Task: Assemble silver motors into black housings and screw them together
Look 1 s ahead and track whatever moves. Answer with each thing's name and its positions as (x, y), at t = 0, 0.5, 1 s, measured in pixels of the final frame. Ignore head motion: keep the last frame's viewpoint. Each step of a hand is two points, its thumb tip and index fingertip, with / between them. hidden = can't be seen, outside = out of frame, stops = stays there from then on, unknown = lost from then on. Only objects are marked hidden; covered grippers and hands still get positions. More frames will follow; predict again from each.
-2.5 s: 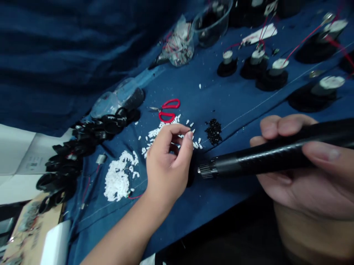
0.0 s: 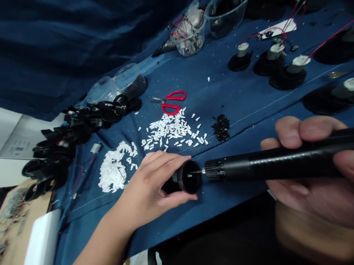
black electric screwdriver: hidden (293, 163) (331, 167)

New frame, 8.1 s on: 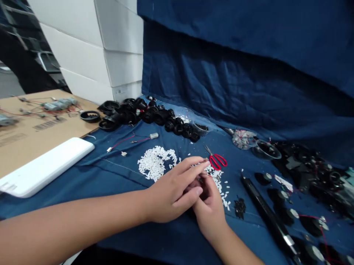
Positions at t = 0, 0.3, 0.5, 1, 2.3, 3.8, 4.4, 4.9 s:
silver motor with red wires: (88, 182) (153, 186) (188, 189) (177, 195) (196, 210) (186, 219) (185, 220) hidden
left hand: (201, 195)/(216, 167) (205, 212)/(217, 177) (187, 173)/(192, 164) unknown
right hand: (188, 187)/(190, 176) (189, 185)/(196, 173) (187, 191)/(190, 181) (176, 200)/(174, 190) (197, 211)/(195, 202) (182, 231)/(179, 215) (180, 228)/(180, 218) (182, 233)/(186, 221)

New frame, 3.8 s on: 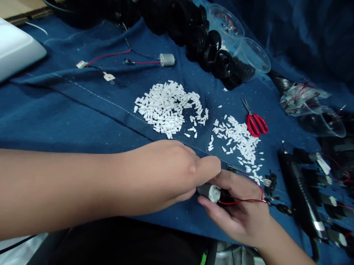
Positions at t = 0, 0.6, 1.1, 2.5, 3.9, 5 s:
silver motor with red wires: (209, 192) (207, 192) hidden hidden (244, 163) (245, 171)
round black housing: hidden hidden hidden hidden outside (224, 164)
left hand: (190, 182)/(193, 185) (193, 181)/(190, 187) (209, 211)/(192, 214) (200, 209)/(196, 206) outside (243, 153)/(237, 153)
right hand: (201, 202)/(201, 187) (199, 200)/(201, 189) (201, 206)/(211, 196) (203, 184)/(209, 200) (245, 167)/(238, 154) (234, 182)/(253, 169)

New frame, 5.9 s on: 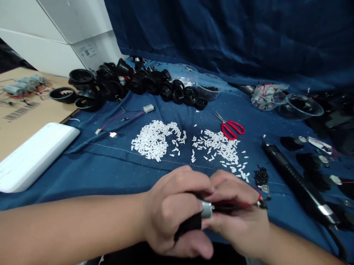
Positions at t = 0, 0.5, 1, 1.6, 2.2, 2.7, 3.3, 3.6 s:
silver motor with red wires: (206, 210) (199, 188) hidden hidden hidden hidden hidden hidden
round black housing: (189, 221) (184, 194) (205, 190) (206, 191) (216, 211) (215, 226) (201, 184) (201, 167)
small white plastic piece: hidden hidden (203, 185) (204, 185) (212, 202) (214, 217) (200, 180) (201, 170)
left hand: outside/(209, 210) (204, 260)/(206, 182) (226, 260)/(216, 172) (221, 236)/(217, 175) (228, 250)/(244, 192) (223, 264)/(246, 207) (215, 208)/(217, 166) (196, 173)/(205, 148)
right hand: (197, 223)/(206, 205) (198, 199)/(201, 178) (214, 186)/(211, 166) (208, 196)/(207, 176) (200, 205)/(190, 184) (201, 211)/(194, 189) (205, 197)/(202, 163) (206, 184)/(206, 156)

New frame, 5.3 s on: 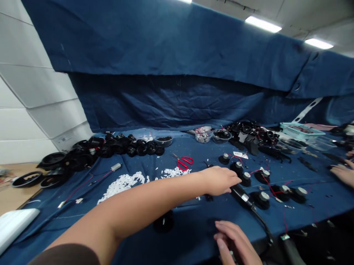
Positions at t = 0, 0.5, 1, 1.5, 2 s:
black electric screwdriver: (239, 193) (258, 200) (233, 232) (231, 219) (230, 220)
left hand: (232, 192)/(240, 185) (244, 201)/(264, 189) (151, 176)/(153, 177) (146, 175)/(144, 171) (141, 180)/(139, 175)

